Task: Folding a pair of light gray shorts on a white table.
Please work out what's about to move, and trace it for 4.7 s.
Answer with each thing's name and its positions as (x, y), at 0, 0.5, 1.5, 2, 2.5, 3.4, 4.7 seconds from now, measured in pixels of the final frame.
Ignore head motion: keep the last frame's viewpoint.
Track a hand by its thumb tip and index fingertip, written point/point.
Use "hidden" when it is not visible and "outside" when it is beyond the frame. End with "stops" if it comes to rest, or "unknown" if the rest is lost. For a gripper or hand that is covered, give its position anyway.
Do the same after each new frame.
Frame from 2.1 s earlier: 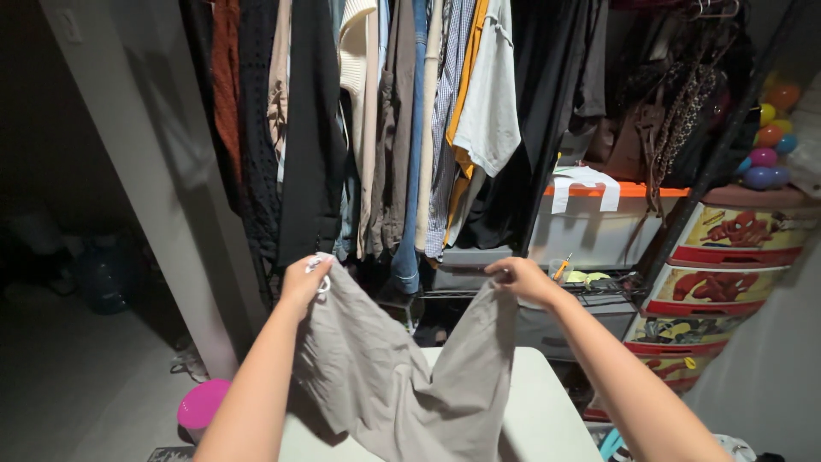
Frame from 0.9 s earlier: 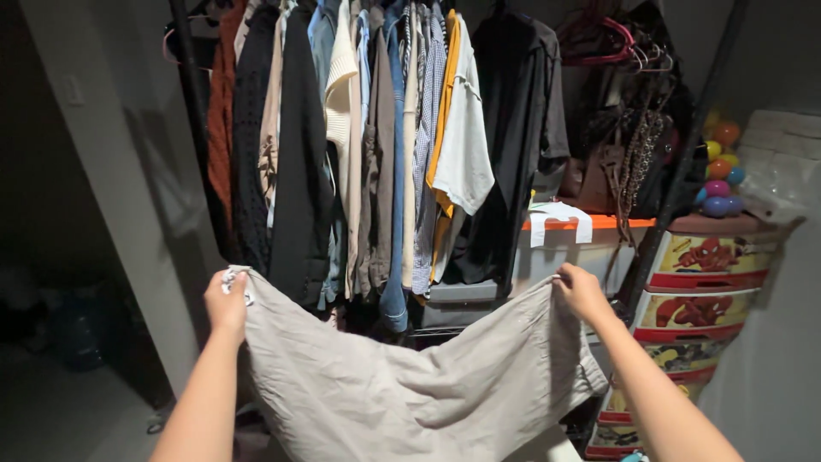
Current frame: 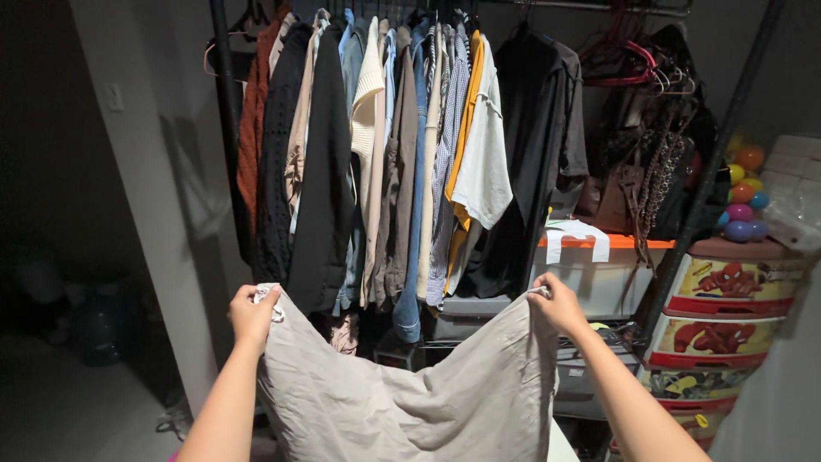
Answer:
light gray shorts: (413, 408) (412, 421) (417, 416) (423, 423) (417, 392) (445, 412) (485, 394)
left hand: (277, 287)/(267, 293) (290, 283)/(283, 288) (294, 285)/(287, 283) (323, 281)/(321, 282) (405, 297)/(405, 298) (429, 327)/(426, 301) (450, 385)/(441, 376)
right hand: (530, 294)/(538, 285) (521, 297)/(520, 289) (542, 266)/(547, 269) (520, 275)/(512, 273) (454, 308)/(449, 299) (441, 301)/(443, 296) (497, 284)/(499, 281)

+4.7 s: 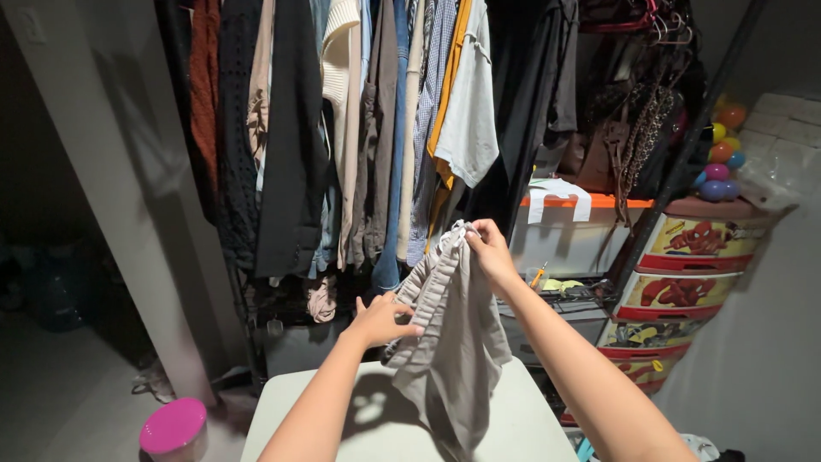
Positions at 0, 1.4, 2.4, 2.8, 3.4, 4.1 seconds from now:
light gray shorts: (452, 336) (413, 329) (390, 353) (401, 341) (408, 346) (407, 361)
left hand: (418, 330)/(410, 322) (367, 271)/(347, 263) (351, 264)/(335, 272) (345, 284)/(334, 274) (334, 284)/(338, 272) (418, 283)/(414, 253)
right hand: (466, 233)/(468, 229) (497, 256)/(493, 246) (475, 287)/(470, 281) (480, 272)/(480, 269) (481, 263)/(483, 264) (434, 259)/(431, 261)

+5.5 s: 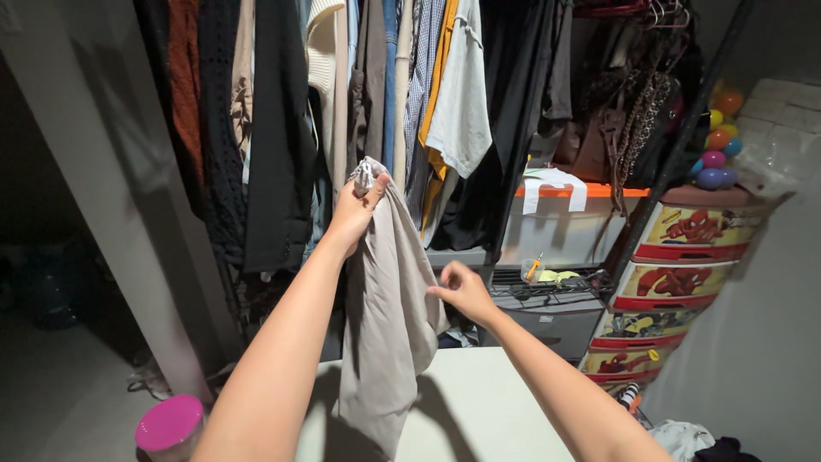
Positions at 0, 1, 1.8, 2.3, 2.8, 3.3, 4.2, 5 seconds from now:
light gray shorts: (389, 305) (383, 327) (372, 359) (386, 325) outside outside outside outside
left hand: (385, 176)/(386, 182) (307, 211)/(304, 225) (267, 283)/(272, 288) (269, 329)/(275, 317) outside outside/(276, 455) (358, 441)/(375, 451) outside/(399, 432)
right hand: (431, 290)/(448, 277) (457, 333)/(467, 326) (496, 293)/(509, 299) (521, 333)/(506, 315) outside (502, 456)/(518, 439) (385, 447)/(377, 447) outside/(413, 433)

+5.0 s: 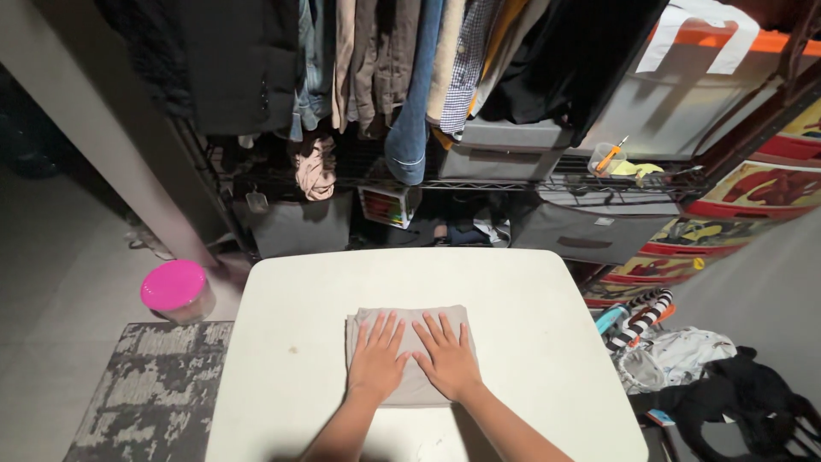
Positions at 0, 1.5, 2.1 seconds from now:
left hand: (408, 354)/(400, 320) (358, 329)/(350, 332) (353, 335)/(349, 339)
right hand: (414, 354)/(416, 322) (368, 411)/(350, 396) (377, 429)/(351, 418)

